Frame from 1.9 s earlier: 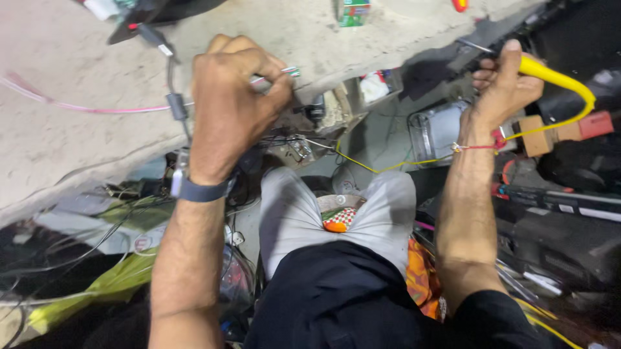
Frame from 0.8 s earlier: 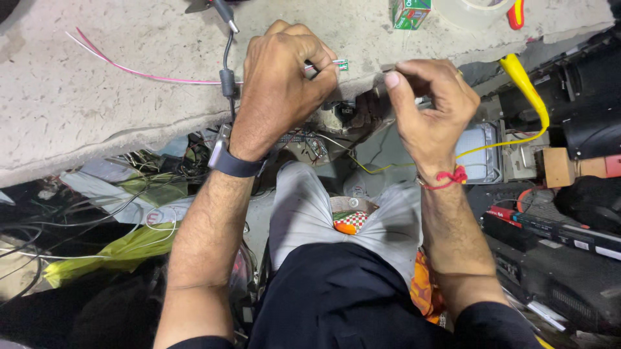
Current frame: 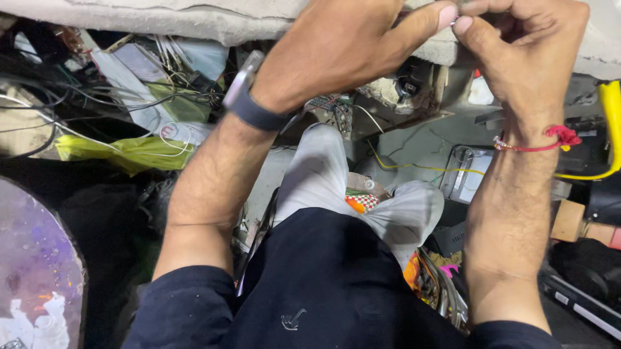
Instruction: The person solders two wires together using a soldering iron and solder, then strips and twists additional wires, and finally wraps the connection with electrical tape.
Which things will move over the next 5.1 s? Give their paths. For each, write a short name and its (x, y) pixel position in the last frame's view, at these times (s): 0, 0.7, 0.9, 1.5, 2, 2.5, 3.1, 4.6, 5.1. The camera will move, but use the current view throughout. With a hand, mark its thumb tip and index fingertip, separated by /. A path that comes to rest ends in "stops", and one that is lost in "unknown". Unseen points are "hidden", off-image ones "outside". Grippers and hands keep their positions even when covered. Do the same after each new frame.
small green circuit board with pink and white wires: (454, 21) (434, 34) (436, 30) (437, 27) (440, 25) (435, 30) (456, 21) (439, 41) (444, 27)
right hand: (462, 19)/(465, 20) (451, 39)/(450, 22) (448, 38)/(451, 21) (457, 43)/(464, 31) (465, 42)/(470, 32) (443, 41)/(447, 31) (438, 42)/(443, 25) outside unknown

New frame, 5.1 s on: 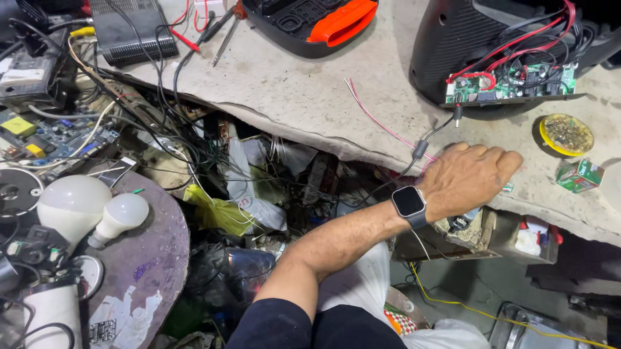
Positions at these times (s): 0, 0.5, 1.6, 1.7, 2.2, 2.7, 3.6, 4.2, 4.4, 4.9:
small green circuit board with pink and white wires: (506, 187) (435, 154) (511, 149) (503, 142) (513, 185) (514, 180) (442, 149) (441, 148) (441, 150) (515, 184)
red and yellow wire cutters: hidden hidden (555, 296) (569, 298) (561, 284) (549, 254) (549, 211) (538, 212) (537, 213) outside
left hand: (501, 172)/(505, 164) (519, 161)/(521, 148) (576, 228)/(581, 214) (571, 218)/(582, 206) (532, 164)/(547, 154) (517, 159)/(532, 147) (540, 174)/(538, 168) (539, 174)/(533, 170) (534, 175)/(529, 174) (532, 162)/(524, 161)

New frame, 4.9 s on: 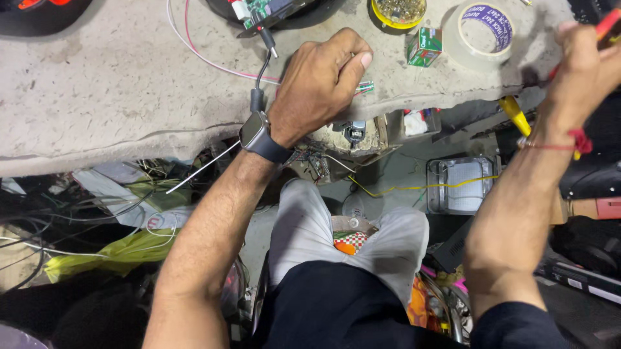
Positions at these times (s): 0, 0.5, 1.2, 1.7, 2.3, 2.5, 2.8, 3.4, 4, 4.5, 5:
red and yellow wire cutters: (597, 34) (527, 27) (511, 41) stops
round yellow flux tin: (398, 9) (398, 9) (398, 9) (392, 22) (384, 43) (382, 43) (380, 44) (381, 44) (402, 1) hidden hidden
left hand: (366, 55)/(361, 56) (365, 55)/(360, 53) (364, 54)/(358, 52) (354, 37)/(343, 29) (359, 36)/(344, 38) (361, 36)/(344, 36) (359, 36)/(343, 36) (358, 36)/(342, 36) (360, 43)/(345, 40) (366, 63)/(350, 63) (362, 91)/(351, 88)
right hand: (572, 39)/(586, 29) (550, 28)/(549, 14) (540, 27)/outside unknown

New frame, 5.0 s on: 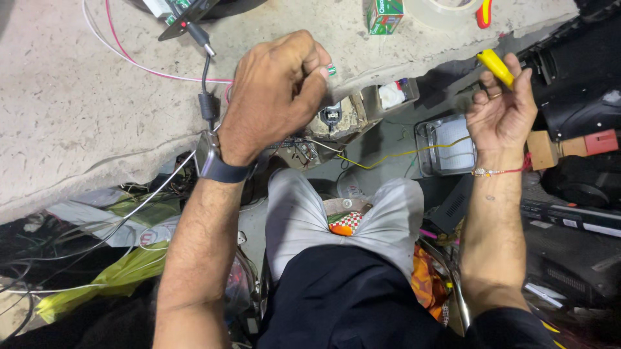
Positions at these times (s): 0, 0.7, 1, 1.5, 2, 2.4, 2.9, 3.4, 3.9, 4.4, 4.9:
yellow soldering iron: (491, 61) (488, 121) (478, 112) (475, 109) (446, 124) (434, 122) (429, 120) (459, 102) (384, 29) (383, 16) (384, 17)
right hand: (536, 68)/(507, 61) (505, 135)/(507, 127) (498, 126)/(502, 120) (497, 124)/(501, 118) (484, 144)/(476, 134) (473, 140)/(470, 133) (474, 140)/(470, 133) (497, 136)/(509, 107) (336, 75)/(390, 44) (334, 74)/(390, 40) (335, 77)/(388, 46)

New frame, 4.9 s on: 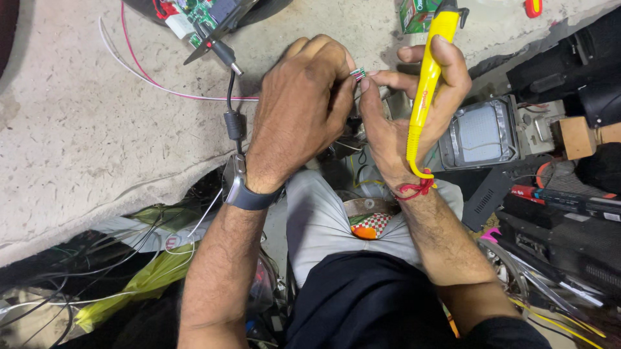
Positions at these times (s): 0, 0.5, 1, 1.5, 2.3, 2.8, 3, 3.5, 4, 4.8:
yellow soldering iron: (444, 27) (519, 139) (507, 142) (489, 134) (478, 131) (470, 134) (475, 131) (584, 129) outside (545, 64)
right hand: (368, 83)/(434, 50) (502, 170)/(545, 149) (531, 162)/(544, 139) (506, 147)/(532, 130) (496, 142)/(521, 130) (486, 151)/(512, 130) (487, 145)/(513, 122) (612, 159)/(595, 138) outside (481, 82)/(474, 83)

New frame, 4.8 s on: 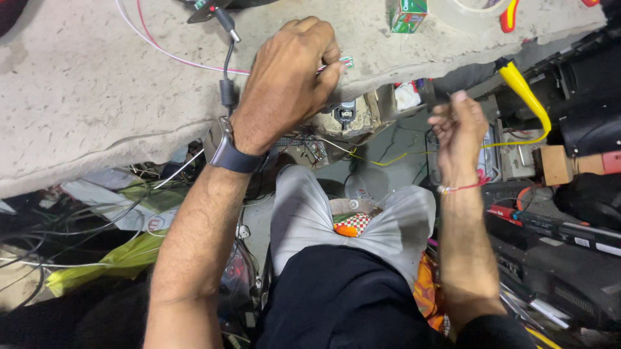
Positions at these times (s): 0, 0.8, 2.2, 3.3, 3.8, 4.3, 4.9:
small green circuit board with pink and white wires: (345, 63) (359, 31) (351, 41) (371, 58) (314, 51) (289, 43) (286, 45)
left hand: (340, 67)/(326, 55) (367, 11)/outside outside outside (306, 49)/(337, 52) (303, 62)/(328, 64) (303, 69)/(326, 62)
right hand: (460, 92)/(454, 93) (339, 99)/(342, 77) (370, 106)/(371, 94) (389, 107)/(382, 93) (361, 136)/(352, 135) (341, 132)/(357, 104) (349, 124)/(354, 105)

